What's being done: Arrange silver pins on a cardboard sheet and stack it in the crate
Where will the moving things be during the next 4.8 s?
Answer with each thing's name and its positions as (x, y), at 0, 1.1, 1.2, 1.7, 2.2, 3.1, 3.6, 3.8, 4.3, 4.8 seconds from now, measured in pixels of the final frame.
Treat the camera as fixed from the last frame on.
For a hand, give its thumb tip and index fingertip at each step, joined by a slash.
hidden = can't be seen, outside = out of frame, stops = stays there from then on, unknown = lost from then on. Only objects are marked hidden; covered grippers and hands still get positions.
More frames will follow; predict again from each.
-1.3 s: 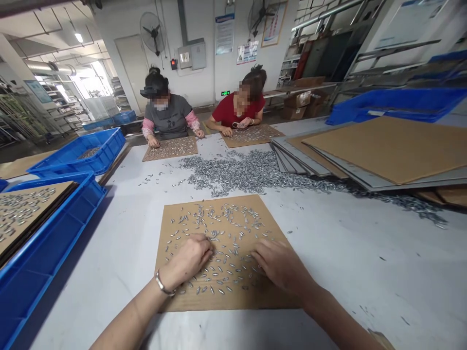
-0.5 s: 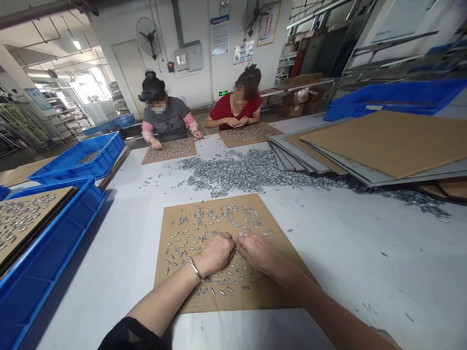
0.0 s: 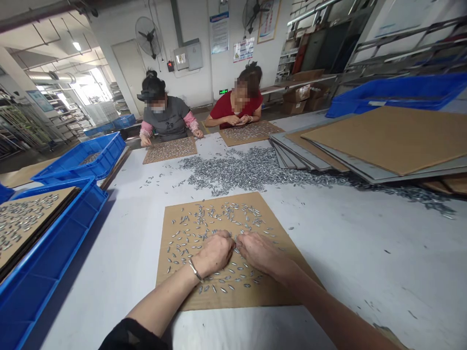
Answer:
small silver pins: (233, 241) (216, 246) (216, 247) (213, 247) (210, 245) (210, 246) (210, 246) (206, 244) (216, 239) (216, 240)
left hand: (228, 245)/(229, 253) (176, 251)/(181, 256) (171, 255)/(177, 258) (171, 259)/(177, 260) (170, 260)/(177, 262) (171, 260)/(178, 264) (181, 250)/(185, 259) (193, 241)/(196, 247) (201, 238)/(203, 239) (202, 238)/(202, 241)
right hand: (241, 242)/(243, 252) (244, 243)/(247, 254) (245, 244)/(248, 254) (244, 251)/(245, 259) (239, 250)/(243, 261) (233, 252)/(237, 263) (225, 238)/(228, 246) (216, 237)/(218, 243) (226, 227)/(226, 232) (230, 234)/(232, 243)

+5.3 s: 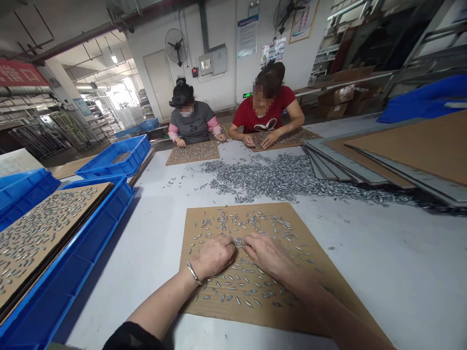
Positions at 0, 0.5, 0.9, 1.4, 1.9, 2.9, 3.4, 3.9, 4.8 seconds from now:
small silver pins: (239, 244) (239, 245) (225, 248) (224, 248) (224, 246) (213, 246) (226, 243) (225, 245) (239, 243)
left hand: (233, 251)/(230, 256) (234, 256)/(231, 263) (207, 240)/(207, 246) (210, 243)/(210, 249) (214, 238)/(216, 244) (197, 237)/(200, 242) (218, 236)/(219, 242) (209, 236)/(213, 241) (226, 236)/(228, 243)
right hand: (248, 245)/(250, 255) (248, 244)/(250, 255) (237, 247)/(237, 255) (234, 245)/(237, 252) (231, 243)/(233, 250) (221, 229)/(222, 234) (233, 240)/(235, 247) (235, 240)/(233, 245) (251, 239)/(252, 249)

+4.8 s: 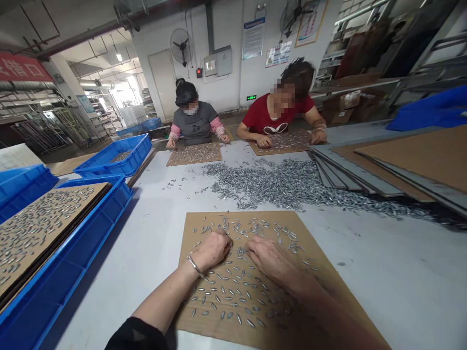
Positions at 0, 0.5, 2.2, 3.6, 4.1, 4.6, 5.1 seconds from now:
left hand: (226, 245)/(228, 252) (225, 245)/(225, 250) (226, 242)/(230, 247) (234, 251)/(236, 258) (233, 252)/(235, 258) (234, 251)/(235, 255) (233, 257)/(232, 260)
right hand: (253, 249)/(253, 259) (245, 249)/(244, 256) (251, 245)/(249, 250) (254, 249)/(254, 257) (248, 254)/(249, 261) (248, 250)/(247, 258) (247, 254)/(249, 262)

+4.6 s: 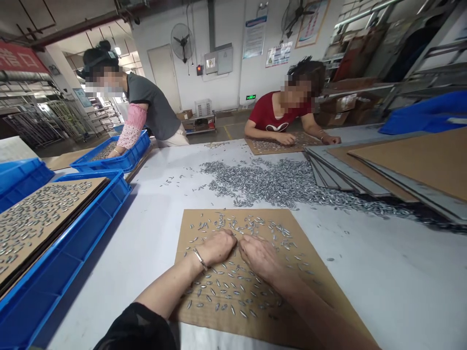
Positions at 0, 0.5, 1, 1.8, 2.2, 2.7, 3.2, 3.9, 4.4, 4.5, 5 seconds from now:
small silver pins: (238, 248) (236, 249) (237, 249) (230, 250) (228, 249) (222, 244) (222, 242) (215, 243) (208, 240) (208, 240) (206, 243)
left hand: (229, 245)/(230, 249) (228, 250)/(227, 253) (226, 252)/(229, 255) (208, 231)/(210, 236) (204, 235)/(207, 240) (199, 229)/(203, 233) (212, 229)/(214, 234) (202, 220)/(205, 225) (198, 229)/(201, 234) (196, 231)/(198, 235) (191, 229)/(193, 233)
right hand: (242, 244)/(241, 252) (241, 248)/(243, 255) (244, 250)/(244, 257) (241, 237)/(242, 242) (246, 237)/(242, 238) (230, 231)/(230, 236) (228, 226)/(228, 233) (221, 228)/(221, 233) (210, 225)/(213, 229) (212, 225)/(214, 229) (204, 227)/(209, 232)

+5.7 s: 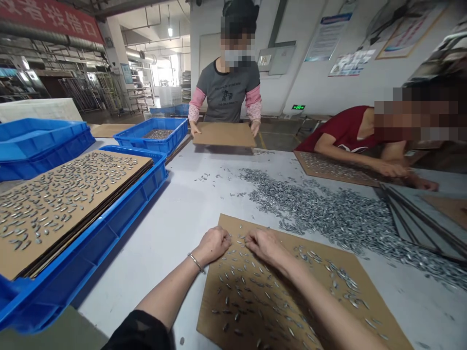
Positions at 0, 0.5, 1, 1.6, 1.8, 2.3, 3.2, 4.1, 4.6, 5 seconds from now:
small silver pins: (241, 256) (240, 253) (237, 250) (237, 253) (238, 252) (248, 253) (244, 251) (244, 246) (246, 249) (252, 256)
left hand: (226, 241)/(228, 244) (225, 233)/(227, 237) (229, 236)/(228, 237) (226, 236)/(226, 241) (225, 234)/(226, 239) (221, 229)/(223, 234) stops
right hand: (250, 241)/(250, 246) (244, 237)/(243, 240) (239, 232)/(239, 236) (233, 233)/(233, 237) (234, 233)/(235, 238) (258, 234)/(258, 239) (248, 238)/(251, 242) (244, 225)/(240, 226) (236, 227)/(238, 228) (262, 245)/(263, 252)

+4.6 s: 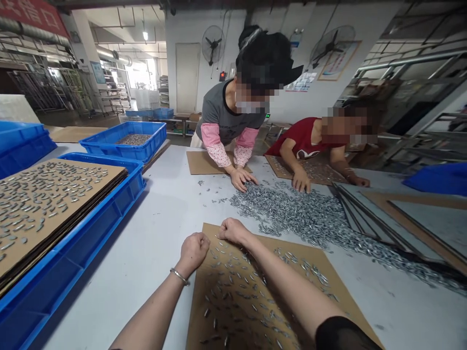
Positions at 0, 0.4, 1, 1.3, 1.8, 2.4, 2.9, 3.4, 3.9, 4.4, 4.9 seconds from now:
small silver pins: (231, 259) (237, 266) (237, 264) (235, 261) (239, 262) (234, 259) (242, 267) (240, 264) (239, 264) (239, 267) (239, 271)
right hand: (220, 236)/(222, 238) (246, 253)/(247, 260) (243, 243)/(242, 249) (243, 242)/(243, 247) (243, 237)/(244, 243) (228, 231)/(228, 235) (247, 253)/(250, 258) (250, 248)/(250, 256) (248, 248)/(248, 254) (246, 251)/(247, 259) (247, 268)/(251, 273)

